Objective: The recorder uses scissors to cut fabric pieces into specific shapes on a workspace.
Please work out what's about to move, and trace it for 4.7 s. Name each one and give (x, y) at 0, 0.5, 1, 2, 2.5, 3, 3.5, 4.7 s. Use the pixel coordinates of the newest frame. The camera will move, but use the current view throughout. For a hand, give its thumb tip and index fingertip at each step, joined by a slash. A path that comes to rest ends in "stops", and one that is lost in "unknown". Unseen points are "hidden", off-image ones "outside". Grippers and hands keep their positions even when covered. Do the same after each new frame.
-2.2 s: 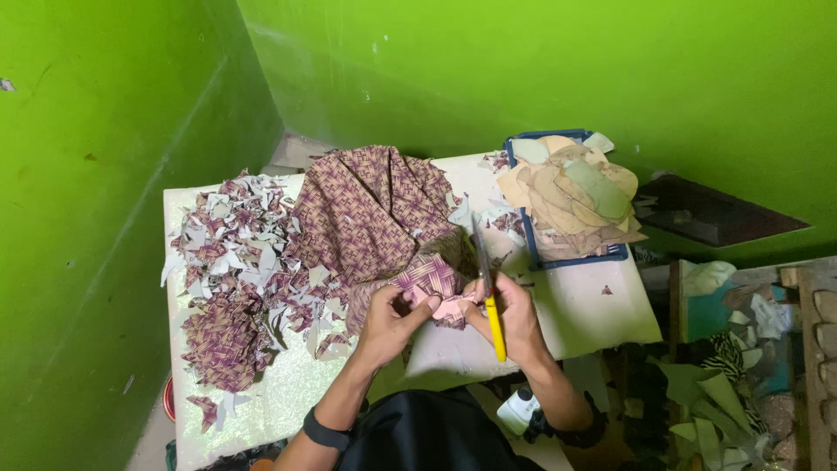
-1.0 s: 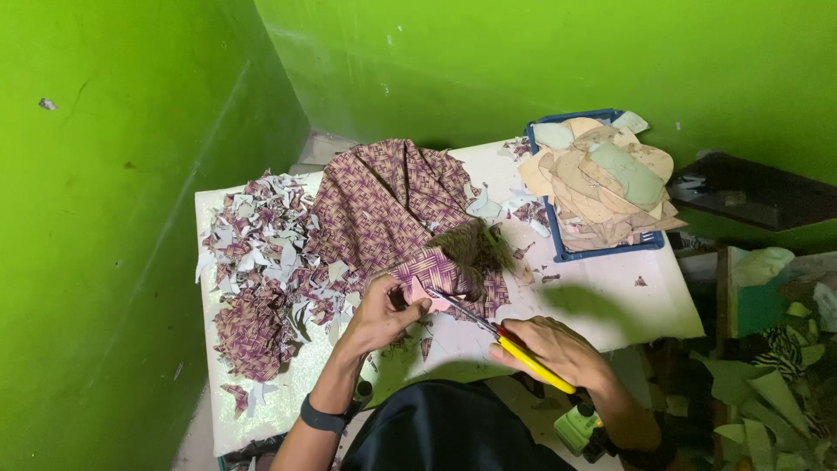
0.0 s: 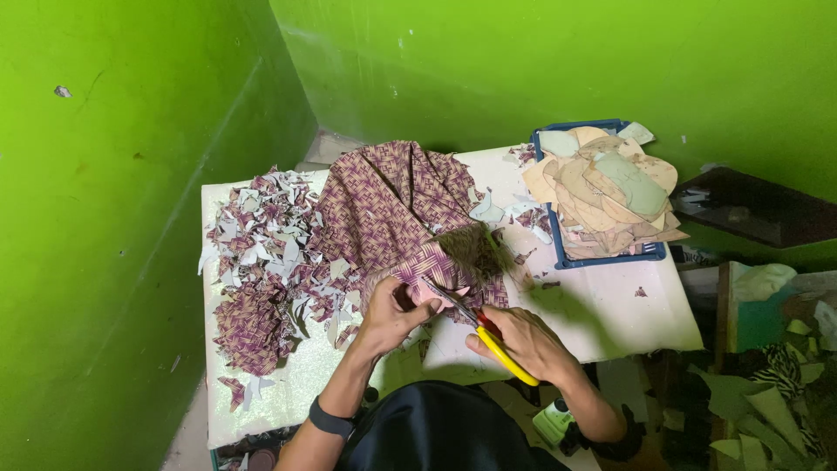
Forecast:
scissors with yellow and orange handles: (480, 326) (477, 321) (476, 319) (482, 324) (496, 334) (512, 328) (537, 319) (547, 241)
large purple patterned cloth: (405, 225) (405, 224) (406, 225) (403, 226) (407, 231) (402, 231) (431, 237) (416, 241)
pink template with patterned fabric piece: (428, 293) (429, 292) (430, 292) (433, 300) (439, 312) (457, 324) (485, 349) (388, 342)
left hand: (437, 304)/(427, 303) (440, 305)/(434, 299) (439, 300)/(436, 292) (443, 313)/(439, 296) (447, 332)/(441, 308) (460, 342)/(463, 318) (478, 354)/(483, 336) (407, 330)/(404, 320)
right hand: (467, 341)/(494, 336) (467, 337)/(493, 335) (473, 334)/(492, 347) (487, 333)/(492, 353) (517, 348)/(495, 359) (535, 343)/(518, 353) (561, 339)/(551, 337) (549, 263)/(543, 275)

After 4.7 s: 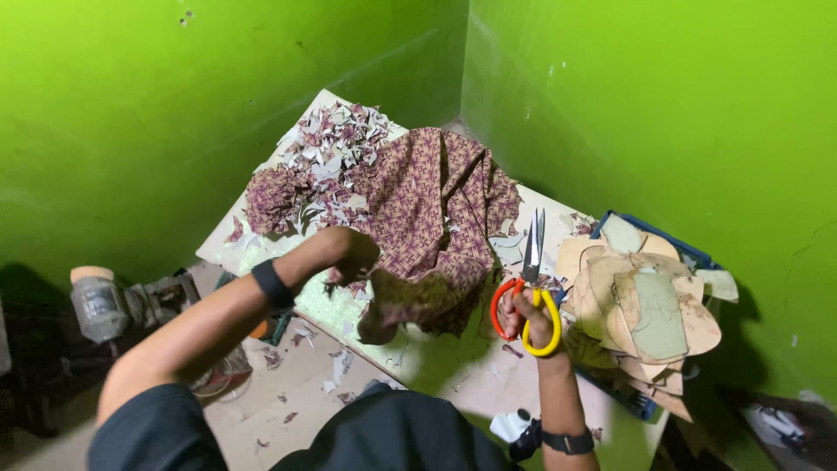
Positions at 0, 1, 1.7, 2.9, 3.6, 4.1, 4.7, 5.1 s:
scissors with yellow and orange handles: (530, 281) (530, 252) (316, 268) (387, 191) (401, 204) (392, 204) (377, 213) (383, 213)
large purple patterned cloth: (434, 225) (414, 208) stops
pink template with patterned fabric piece: (343, 276) (264, 266) (260, 279) (342, 187) (353, 180) (326, 140) (309, 100) (307, 96)
left hand: (362, 277)/(369, 271) (265, 277)/(259, 247) (246, 291)/(247, 256) (334, 196)/(335, 194) (345, 184)/(352, 174) (327, 154)/(329, 140) (309, 111)/(309, 94) (307, 110)/(310, 96)
right hand: (515, 300)/(509, 312) (526, 265)/(547, 265) (283, 294)/(301, 291) (355, 192)/(370, 190) (370, 198)/(383, 200) (366, 195)/(376, 196) (353, 216)/(377, 226) (359, 220)/(386, 228)

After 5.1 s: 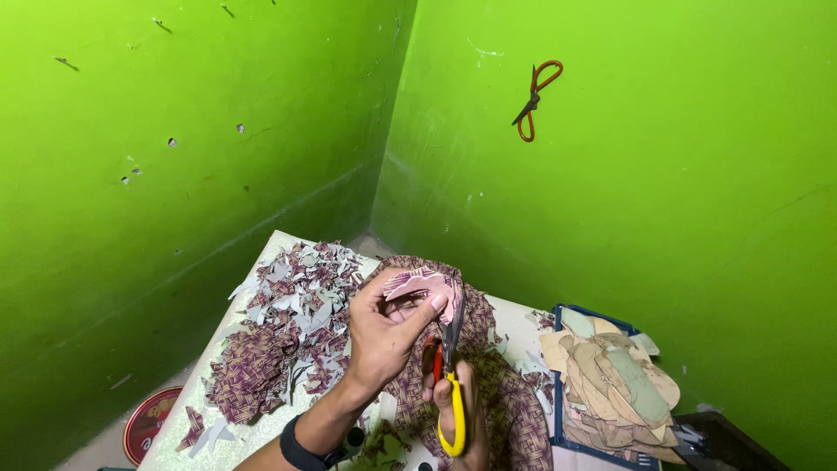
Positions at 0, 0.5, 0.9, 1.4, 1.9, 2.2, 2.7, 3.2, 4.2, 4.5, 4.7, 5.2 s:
scissors with yellow and orange handles: (449, 368) (448, 370) (445, 371) (443, 371) (444, 376) (433, 379) (405, 465) (415, 465) (407, 423) (419, 419) (430, 406) (474, 412)
pink template with patterned fabric piece: (433, 285) (425, 284) (415, 285) (422, 288) (426, 304) (404, 317) (308, 355) (288, 378) (292, 370) (339, 376) (372, 374) (397, 349)
left hand: (437, 299)/(434, 284) (430, 298)/(426, 281) (423, 299)/(417, 284) (429, 305)/(423, 285) (433, 321)/(428, 304) (409, 334)/(407, 316) (315, 368)/(316, 350) (294, 394)/(296, 374) (288, 394)/(304, 359) (327, 410)/(352, 364) (351, 410)/(372, 375) (397, 370)/(411, 350)
right hand: (445, 385)/(439, 379) (453, 394)/(433, 389) (439, 397)/(429, 393) (437, 385)/(427, 393) (445, 393)/(431, 390) (406, 381)/(416, 392) (396, 470)/outside outside (380, 452)/(390, 427) (371, 429)/(397, 397) (381, 407)/(413, 385) (431, 401)/(452, 387)

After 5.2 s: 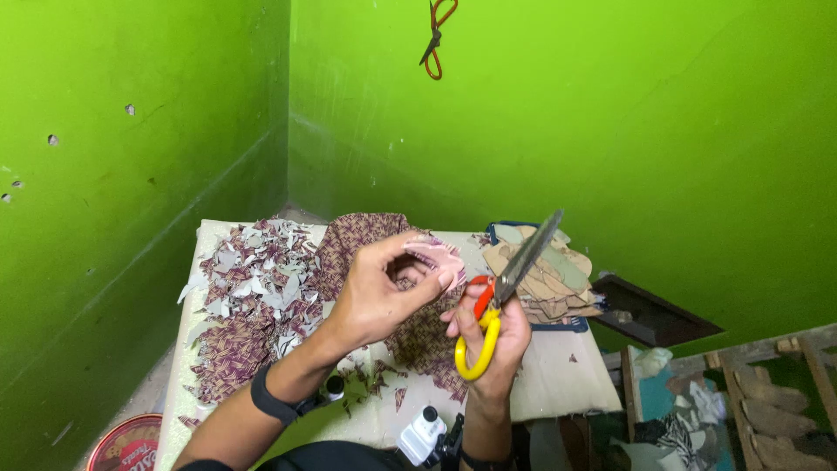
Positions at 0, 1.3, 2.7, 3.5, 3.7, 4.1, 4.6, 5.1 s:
scissors with yellow and orange handles: (497, 301) (472, 314) (471, 318) (519, 298) (508, 302) (457, 336) (417, 387) (416, 389)
pink template with patterned fabric piece: (442, 259) (479, 220) (471, 233) (442, 290) (433, 296) (401, 297) (379, 308) (376, 317)
left hand: (448, 274)/(453, 258) (479, 242)/(481, 209) (473, 253)/(479, 227) (432, 314)/(439, 296) (430, 306)/(431, 292) (399, 306)/(401, 298) (379, 322)/(377, 306) (377, 331)/(377, 309)
right hand: (462, 303)/(473, 290) (465, 352)/(446, 306) (460, 354)/(448, 311) (457, 307)/(473, 286) (450, 310)/(467, 291) (444, 364)/(431, 334) (409, 406)/(397, 379) (406, 411)/(395, 388)

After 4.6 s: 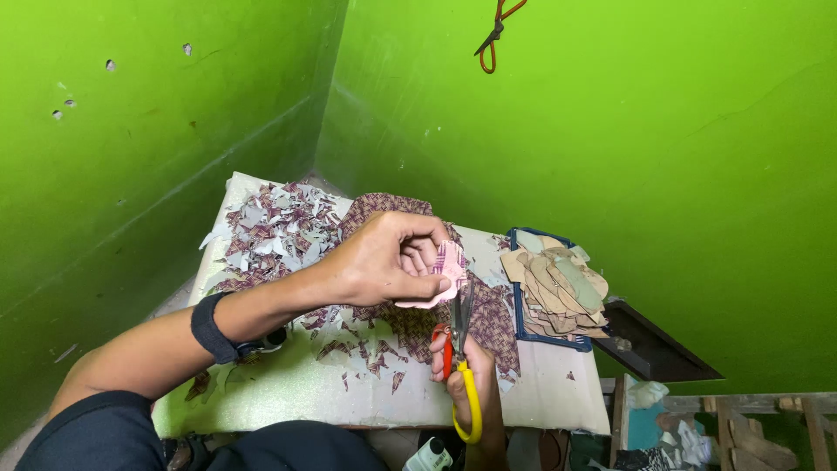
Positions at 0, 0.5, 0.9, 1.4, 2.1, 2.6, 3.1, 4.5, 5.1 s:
scissors with yellow and orange handles: (459, 357) (458, 359) (460, 360) (454, 358) (459, 359) (480, 346) (480, 332) (434, 362) (439, 357)
pink template with patterned fabric piece: (447, 272) (446, 279) (447, 284) (445, 292) (453, 296) (436, 314) (427, 327) (423, 303) (419, 299)
left hand: (446, 285)/(444, 270) (447, 293)/(447, 273) (447, 298)/(445, 276) (447, 304)/(447, 282) (455, 307)/(454, 288) (435, 326)/(435, 310) (421, 344)/(422, 327) (418, 308)/(419, 296) (415, 302)/(416, 290)
right hand: (456, 372)/(434, 347) (453, 376)/(432, 355) (452, 377)/(436, 363) (449, 383)/(430, 359) (460, 392)/(433, 365) (467, 364)/(456, 341) (434, 335)/(452, 321) (437, 384)/(410, 361) (435, 376)/(421, 366)

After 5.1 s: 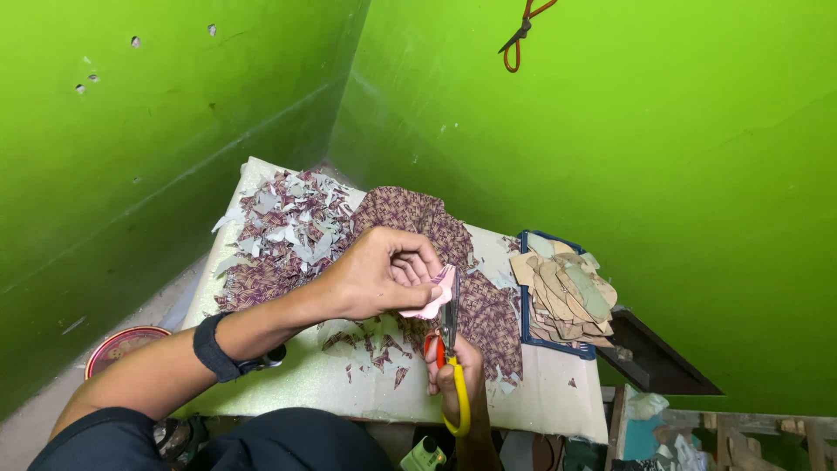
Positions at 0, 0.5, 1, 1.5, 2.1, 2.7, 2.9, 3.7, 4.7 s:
scissors with yellow and orange handles: (450, 351) (451, 346) (454, 350) (453, 352) (451, 345) (481, 316) (479, 312) (516, 298) (544, 282)
pink template with patterned fabric piece: (438, 292) (445, 299) (442, 307) (439, 311) (426, 305) (435, 303) (446, 311) (476, 309) (500, 291)
left hand: (434, 294)/(435, 283) (444, 303)/(443, 292) (440, 312)/(443, 300) (432, 313)/(443, 298) (421, 305)/(429, 294) (429, 302)/(428, 285) (440, 305)/(445, 283) (477, 315)/(482, 297) (496, 315)/(514, 283)
right hand: (447, 368)/(430, 359) (453, 369)/(427, 347) (449, 372)/(433, 358) (448, 372)/(432, 356) (442, 364)/(434, 357) (442, 314)/(461, 309) (449, 316)/(467, 308) (488, 297)/(504, 291) (521, 282)/(530, 280)

